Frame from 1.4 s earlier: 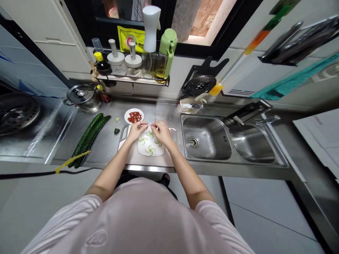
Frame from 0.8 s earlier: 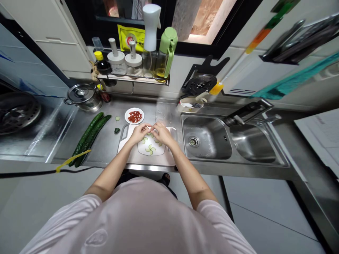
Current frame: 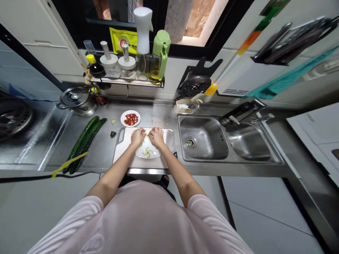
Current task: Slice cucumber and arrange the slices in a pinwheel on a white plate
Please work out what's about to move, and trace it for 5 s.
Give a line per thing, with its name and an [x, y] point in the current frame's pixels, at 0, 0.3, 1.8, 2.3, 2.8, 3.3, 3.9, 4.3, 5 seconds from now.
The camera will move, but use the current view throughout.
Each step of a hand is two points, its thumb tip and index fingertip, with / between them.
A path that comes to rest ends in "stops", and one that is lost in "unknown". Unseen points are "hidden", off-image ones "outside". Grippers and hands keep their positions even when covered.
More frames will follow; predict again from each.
left hand: [145, 134]/[145, 132] [147, 134]/[146, 133] [146, 135]/[146, 133] [142, 135]/[143, 133] [136, 134]/[136, 132] [132, 122]/[132, 121] [133, 122]/[131, 122] [132, 122]/[131, 121] [134, 118]/[133, 118]
right hand: [150, 135]/[149, 135] [150, 135]/[149, 135] [150, 135]/[150, 135] [154, 134]/[153, 134] [158, 149]/[156, 149] stops

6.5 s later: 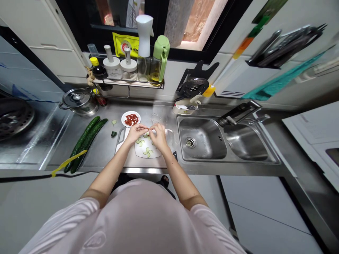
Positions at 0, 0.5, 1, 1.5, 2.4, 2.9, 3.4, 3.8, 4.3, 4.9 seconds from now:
small red chili slice: [149, 128] [152, 129] [156, 134] [155, 137] [156, 139] [158, 142] stops
left hand: [148, 131]/[146, 128] [140, 124]/[138, 123] [132, 125]/[132, 122] [154, 137]/[154, 137] [156, 139]/[156, 140] [154, 142]/[154, 141] stops
right hand: [150, 130]/[149, 131] [154, 130]/[153, 132] [157, 134]/[156, 135] [158, 138]/[156, 139] [158, 140]/[156, 139] [160, 142]/[159, 142] stops

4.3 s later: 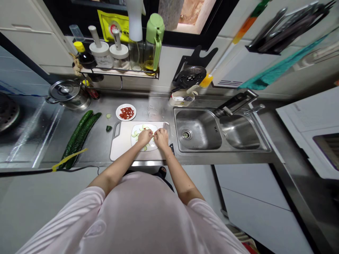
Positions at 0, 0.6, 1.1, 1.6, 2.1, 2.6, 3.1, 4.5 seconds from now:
left hand: [152, 135]/[152, 134] [152, 135]/[152, 134] [151, 135]/[152, 134] [151, 135]/[152, 134] [148, 132]/[148, 130] [130, 120]/[130, 118] [127, 115]/[127, 115] [129, 110]/[129, 110]
right hand: [155, 136]/[155, 134] [155, 135]/[155, 134] [155, 135]/[155, 134] [156, 135]/[156, 135] [156, 136]/[156, 136] [157, 139]/[156, 140] [151, 147]/[150, 147] [151, 145]/[150, 145]

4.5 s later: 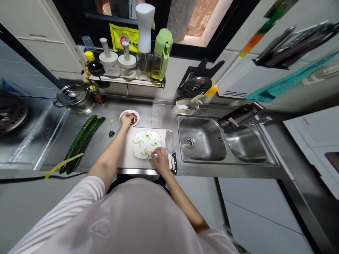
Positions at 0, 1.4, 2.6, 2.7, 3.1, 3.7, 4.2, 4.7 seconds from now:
small red chili slice: [133, 116] [148, 149] [146, 153] stops
left hand: [133, 116]/[132, 116] [149, 151]/[147, 147] [142, 152]/[144, 149] stops

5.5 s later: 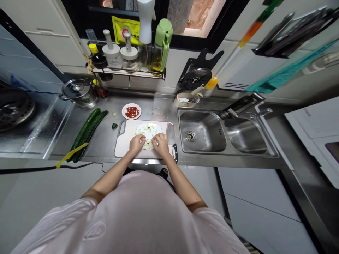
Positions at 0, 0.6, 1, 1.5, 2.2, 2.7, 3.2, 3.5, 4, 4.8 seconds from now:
small red chili slice: hidden hidden hidden hidden hidden hidden hidden [132, 107] [136, 109] [143, 117]
left hand: [144, 140]/[145, 138] [137, 125]/[138, 123] [133, 118]/[134, 117] [133, 113]/[133, 112] [133, 111]/[134, 112] [133, 111]/[133, 111] [132, 110]/[132, 112] [132, 108]/[134, 109] [137, 109]/[137, 110] [144, 117]/[144, 119]
right hand: [153, 140]/[153, 140] [156, 143]/[155, 144] [157, 143]/[156, 144] [158, 144]/[156, 144] [159, 144]/[158, 143] [159, 144]/[157, 143] [158, 144]/[157, 143] [158, 144]/[156, 144] [155, 141]/[154, 141] [146, 116]/[144, 116]

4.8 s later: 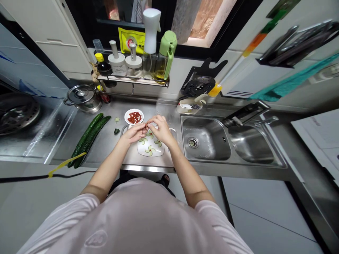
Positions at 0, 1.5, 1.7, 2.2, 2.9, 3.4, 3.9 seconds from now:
small red chili slice: [146, 124] [146, 133] [146, 137] [143, 139] stops
left hand: [146, 125]/[147, 126] [139, 132]/[141, 132] [134, 133]/[135, 134] [138, 137]/[139, 137] [141, 139]/[141, 137] stops
right hand: [148, 124]/[147, 124] [148, 135]/[147, 136] [148, 137]/[147, 138] [144, 139]/[144, 140] stops

